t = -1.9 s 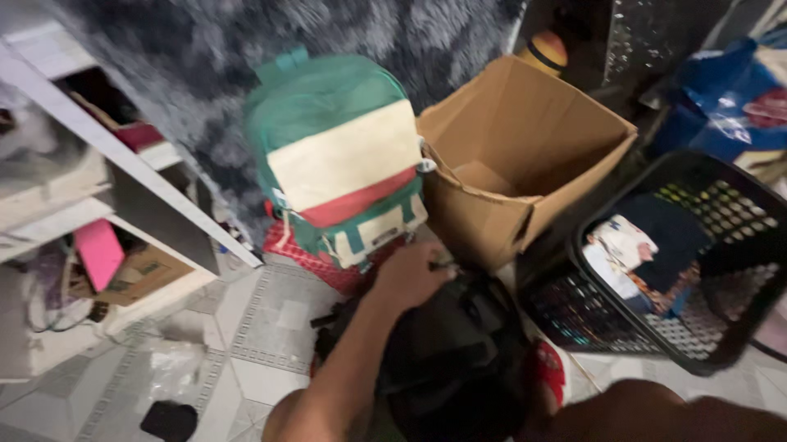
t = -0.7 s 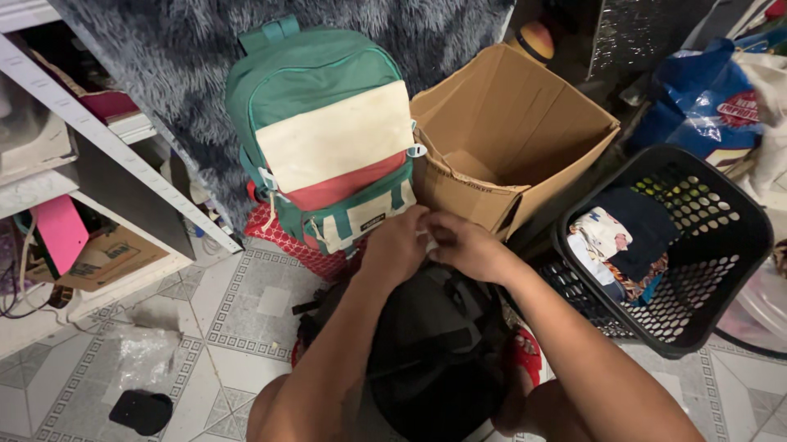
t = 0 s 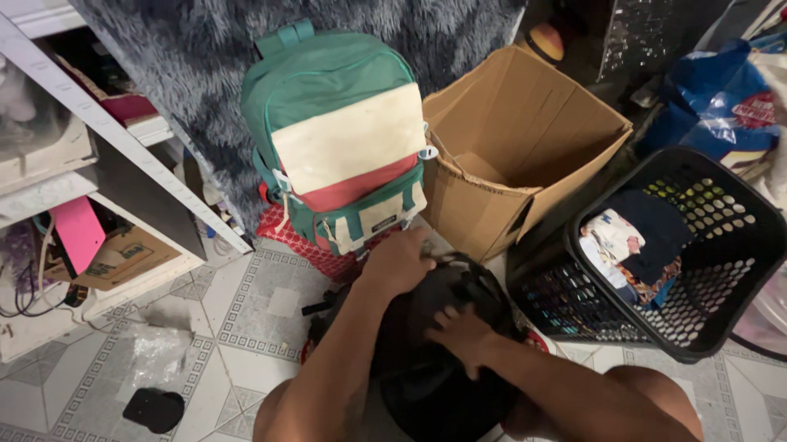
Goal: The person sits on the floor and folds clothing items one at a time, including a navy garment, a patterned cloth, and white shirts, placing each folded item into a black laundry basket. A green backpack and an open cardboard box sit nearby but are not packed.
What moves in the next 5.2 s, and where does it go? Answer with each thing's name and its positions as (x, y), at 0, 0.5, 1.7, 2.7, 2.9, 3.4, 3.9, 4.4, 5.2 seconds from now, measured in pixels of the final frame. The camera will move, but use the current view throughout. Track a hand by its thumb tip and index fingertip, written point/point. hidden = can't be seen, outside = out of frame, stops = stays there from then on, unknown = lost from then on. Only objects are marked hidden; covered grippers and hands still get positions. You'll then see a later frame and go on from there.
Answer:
black backpack: (430, 344) (436, 342) (441, 330) (433, 325) (434, 307) (439, 301) (437, 348) (462, 315) (462, 315)
white cloth with yellow print: hidden hidden hidden hidden hidden hidden (449, 306) (478, 235) (468, 244)
left hand: (433, 265)/(425, 239) (432, 298)/(427, 241) (413, 244)/(416, 243) (415, 267)/(411, 231) (420, 270)/(413, 242) (420, 274)/(420, 250) (449, 246)/(433, 255) (473, 239)/(474, 227) (459, 230)/(454, 225)
right hand: (481, 373)/(435, 337) (456, 278)/(440, 256) (440, 284)/(455, 259) (431, 309)/(413, 297) (428, 332)/(413, 315) (421, 335)/(409, 321) (465, 304)/(456, 283) (482, 226)/(476, 210) (470, 248)/(475, 222)

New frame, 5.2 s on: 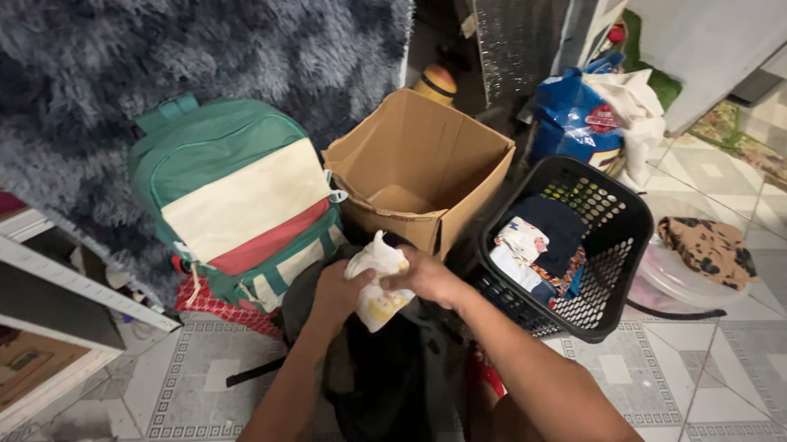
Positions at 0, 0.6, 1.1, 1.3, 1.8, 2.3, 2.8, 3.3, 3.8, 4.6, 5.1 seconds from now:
black backpack: (387, 362) (387, 362) (387, 362) (387, 362) (387, 362) (387, 362) (387, 362) (387, 362) (386, 380) (367, 379) (361, 380)
white cloth with yellow print: (379, 282) (400, 284) (431, 262) (483, 222) (518, 265) (513, 269) (502, 268) (516, 267) stops
left hand: (373, 270)/(371, 265) (376, 241)/(382, 263) (418, 246)/(413, 234) (428, 252)/(421, 238) (460, 277)/(462, 262) (511, 268)/(513, 265) (504, 280)/(496, 280) (506, 260)/(505, 250) (414, 341)/(401, 333) (353, 340)/(348, 325) (344, 345)/(343, 323)
right hand: (385, 285)/(389, 258) (408, 281)/(396, 266) (439, 260)/(429, 245) (499, 223)/(499, 197) (539, 256)/(540, 245) (526, 268)/(529, 260) (491, 296)/(489, 275) (530, 251)/(511, 240) (411, 355)/(406, 343) outside (402, 298)/(379, 282)

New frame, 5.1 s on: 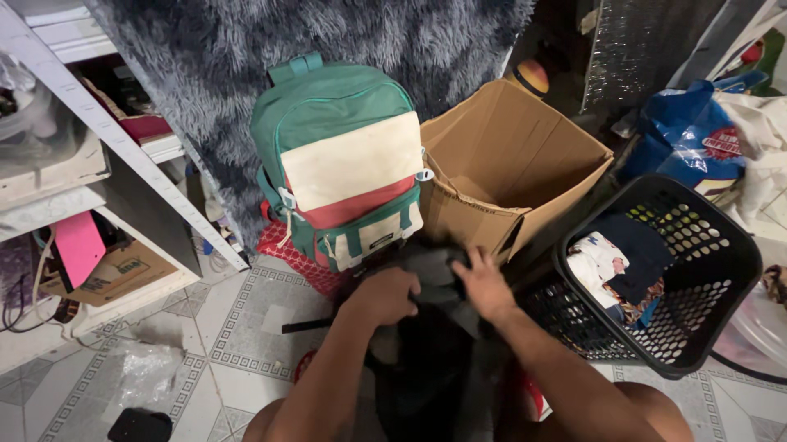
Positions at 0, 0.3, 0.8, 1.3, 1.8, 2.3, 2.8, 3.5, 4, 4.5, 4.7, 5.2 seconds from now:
black backpack: (424, 350) (429, 335) (430, 340) (435, 331) (420, 302) (421, 319) (479, 364) stops
black garment with colored print: hidden hidden hidden hidden hidden hidden (471, 282) (475, 263) (466, 247) (471, 251) (481, 230) (490, 245)
left hand: (413, 314)/(414, 294) (411, 329)/(416, 303) (415, 294)/(422, 270) (417, 300)/(426, 278) (417, 299)/(426, 276) (417, 292)/(425, 275) (451, 242)/(447, 236) (457, 232)/(436, 218) (463, 232)/(439, 193) (446, 244)/(451, 219) (459, 262)/(467, 218) (482, 252)/(465, 221)
right hand: (470, 284)/(451, 264) (466, 271)/(450, 242) (443, 290)/(434, 274) (467, 300)/(468, 299) (454, 347)/(454, 350) (450, 329)/(443, 326) (489, 258)/(477, 235) (501, 218)/(499, 195) (487, 229)/(476, 208) (480, 265)/(470, 225) (495, 241)/(495, 219) (494, 261)/(494, 215)

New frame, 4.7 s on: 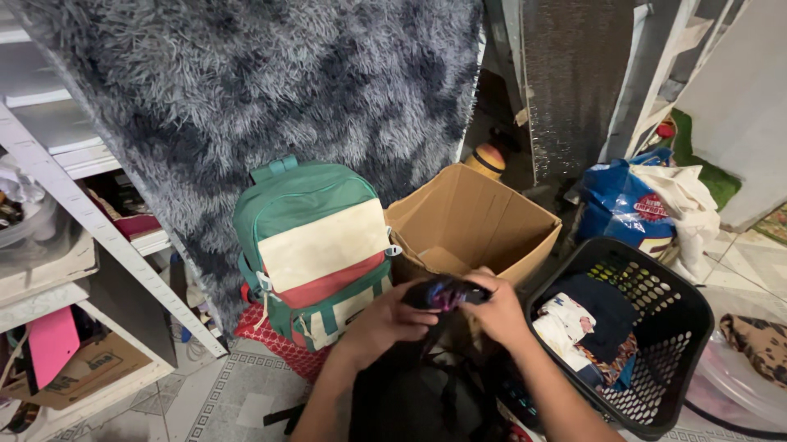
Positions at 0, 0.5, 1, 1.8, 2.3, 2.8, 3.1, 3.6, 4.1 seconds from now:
black garment with colored print: (443, 298) (449, 311) (467, 303) (452, 289) (458, 257) (443, 318) (447, 333) (450, 326) (443, 329)
left hand: (423, 329)/(428, 288) (443, 318)/(425, 291) (454, 351)/(450, 308) (431, 310)/(432, 295) (438, 320)/(441, 301) (408, 314)/(428, 293) (403, 315)/(423, 291) (406, 311)/(418, 300) (418, 308)/(426, 286)
right hand: (457, 308)/(455, 287) (453, 325)/(449, 284) (486, 269)/(493, 249) (452, 320)/(449, 304) (470, 309)/(469, 282) (457, 300)/(452, 296) (459, 297)/(453, 285) (458, 302)/(449, 290) (456, 303)/(446, 289)

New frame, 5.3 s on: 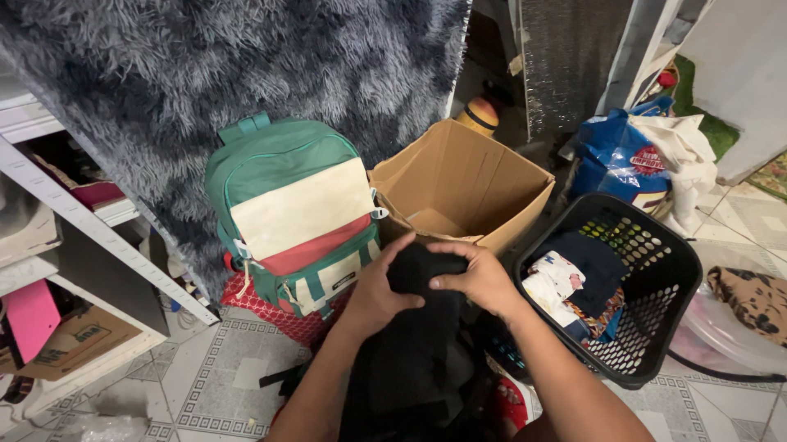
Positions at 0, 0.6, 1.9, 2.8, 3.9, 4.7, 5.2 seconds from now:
black garment with colored print: (424, 285) (420, 285) (430, 300) (455, 299) (536, 292) (600, 259) (581, 262)
left hand: (421, 303)/(412, 238) (423, 301)/(425, 252) (430, 311)/(427, 250) (437, 316)/(433, 272) (497, 290)/(480, 266) (585, 242)/(595, 218) (492, 320)/(494, 295)
right hand: (433, 284)/(428, 251) (426, 313)/(421, 246) (434, 284)/(422, 278) (460, 281)/(458, 245) (594, 291)/(598, 249) (651, 283)/(668, 274) (552, 274)/(546, 268)

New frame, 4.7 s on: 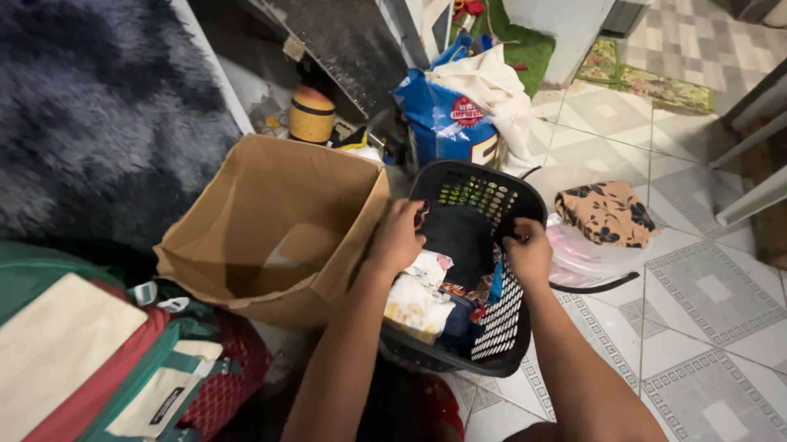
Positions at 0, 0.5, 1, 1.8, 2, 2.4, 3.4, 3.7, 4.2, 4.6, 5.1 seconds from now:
black backpack: (357, 411) (357, 411) outside outside outside outside outside outside outside stops
black garment with colored print: (457, 233) (442, 244) stops
plain white cloth: hidden hidden hidden hidden hidden hidden hidden outside outside (210, 427) (234, 392)
left hand: (422, 239)/(422, 208) (341, 393)/(338, 356) outside outside outside outside outside outside outside/(185, 415) outside/(163, 406) (176, 427)/(159, 403)
right hand: (508, 241)/(520, 225) (398, 293)/(391, 288) outside (296, 419)/(286, 397) outside/(254, 435) outside outside outside outside/(205, 421) (201, 408)/(200, 378) (223, 374)/(233, 352)

